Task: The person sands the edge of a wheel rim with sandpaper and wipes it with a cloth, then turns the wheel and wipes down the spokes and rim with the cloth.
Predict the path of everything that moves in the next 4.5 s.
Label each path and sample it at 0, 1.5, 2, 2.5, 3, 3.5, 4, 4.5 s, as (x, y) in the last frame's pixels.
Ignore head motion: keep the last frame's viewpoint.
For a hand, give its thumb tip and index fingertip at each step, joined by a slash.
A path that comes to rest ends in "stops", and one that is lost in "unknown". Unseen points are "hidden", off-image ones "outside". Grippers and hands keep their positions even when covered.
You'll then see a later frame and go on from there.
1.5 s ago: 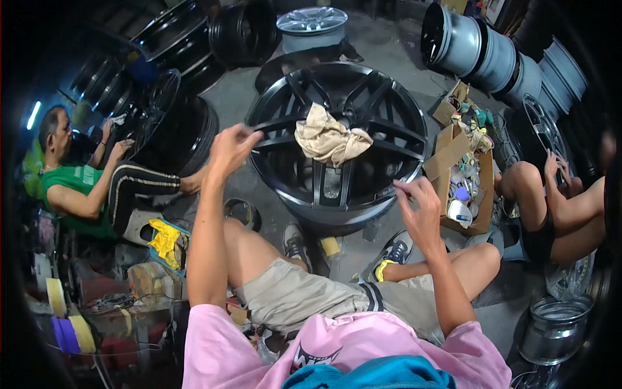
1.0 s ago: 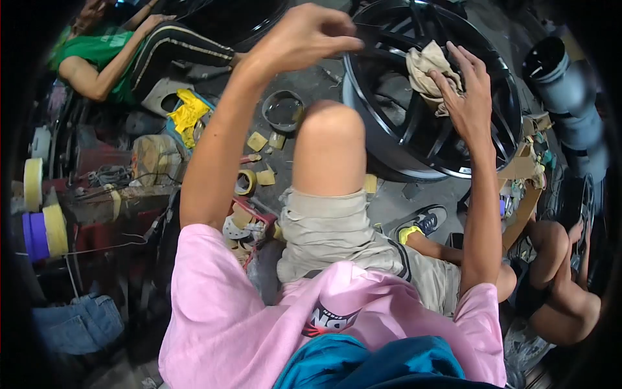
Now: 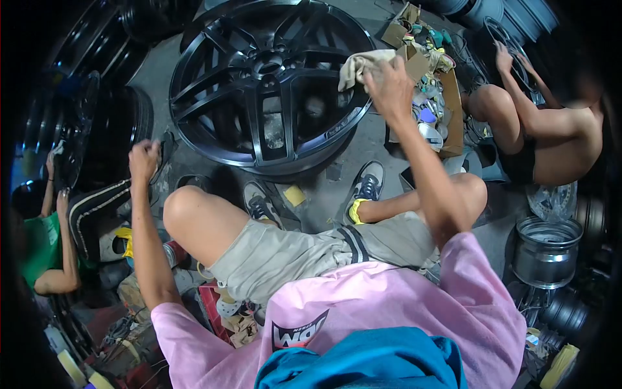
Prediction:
beige cloth: (363, 68) (375, 60) outside (190, 109) (390, 56) (293, 50) (307, 29) (277, 49)
left hand: (157, 141)/(153, 146) (236, 91)/(219, 87) (191, 104)/(186, 110) (128, 96)/(132, 108) (180, 86)/(175, 94) (178, 81)/(175, 95) stops
right hand: (364, 76)/(373, 65) (374, 63)/(386, 65) outside (180, 154)/(175, 150) (381, 56)/(388, 48) (275, 65)/(279, 58) (277, 48)/(287, 46) (258, 60)/(252, 55)

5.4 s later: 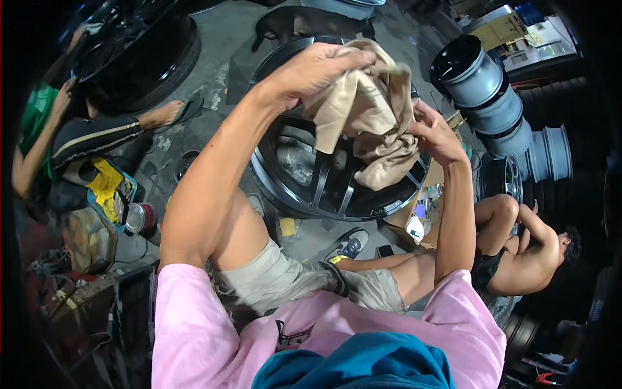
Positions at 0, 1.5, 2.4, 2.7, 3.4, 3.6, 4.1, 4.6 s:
beige cloth: (369, 112) (466, 182) (432, 184) (462, 187) (384, 153) (386, 159) (371, 154) (353, 124)
left hand: (372, 61)/(375, 70) (454, 152)/(442, 105) (392, 106)/(380, 118) (326, 71)/(311, 77) (310, 103)/(293, 83) (310, 101)/(295, 82) (309, 94)/(297, 85) (306, 90)/(295, 85)
right hand: (401, 122)/(396, 104) (470, 83)/(465, 89) (505, 196)/(493, 171) (451, 173)/(448, 154) (346, 134)/(344, 123) (354, 145)/(349, 130) (329, 119)/(328, 109) (312, 115)/(310, 99)

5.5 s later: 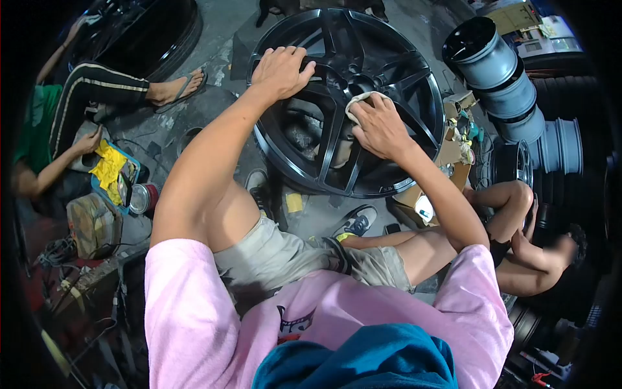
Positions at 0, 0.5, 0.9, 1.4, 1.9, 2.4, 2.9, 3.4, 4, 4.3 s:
beige cloth: (362, 104) (375, 117) (404, 141) (397, 111) (385, 118) (388, 124) (380, 117) (431, 56) (334, 32) (378, 74)
right hand: (355, 128)/(352, 111) (365, 139)/(369, 127) (405, 134)/(413, 140) (383, 123)/(390, 113) (383, 114)/(387, 108) (377, 76)/(389, 83) (370, 75)/(378, 72) outside (264, 36)/(255, 41) (391, 26)/(400, 40)

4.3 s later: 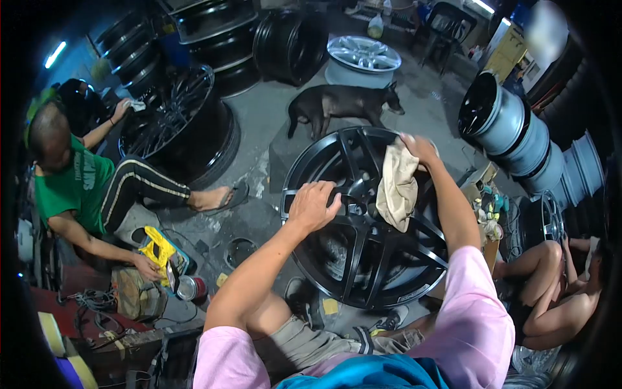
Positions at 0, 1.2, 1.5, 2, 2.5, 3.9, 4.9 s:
beige cloth: (397, 183) (448, 249) (444, 246) (379, 221) (372, 298) (328, 192) (342, 206)
left hand: (338, 197)/(332, 185) (407, 305)/(408, 285) (398, 314)/(402, 293) (375, 343)/(370, 332) (284, 178)/(280, 176) (279, 160)/(286, 179) (310, 161)/(300, 168)
right hand: (400, 134)/(412, 142) (409, 261)/(430, 242) (422, 247)/(429, 237) (360, 258)/(366, 241) (408, 270)/(389, 271) (294, 174)/(307, 151) (351, 175)/(358, 163)

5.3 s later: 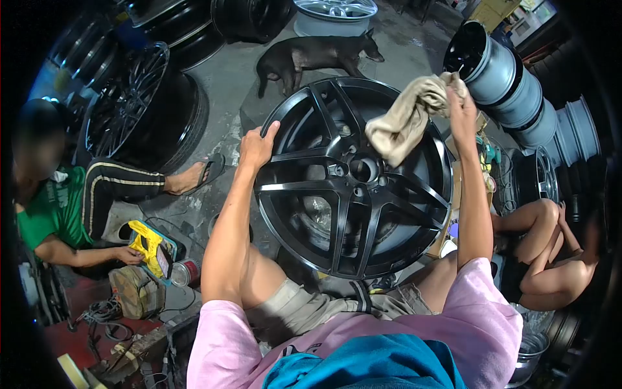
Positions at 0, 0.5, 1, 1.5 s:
beige cloth: (408, 117) (350, 74) (426, 117) (396, 138)
right hand: (445, 90)/(439, 85) (351, 72)/(355, 63) (427, 115)/(428, 98) (387, 160)/(392, 146)

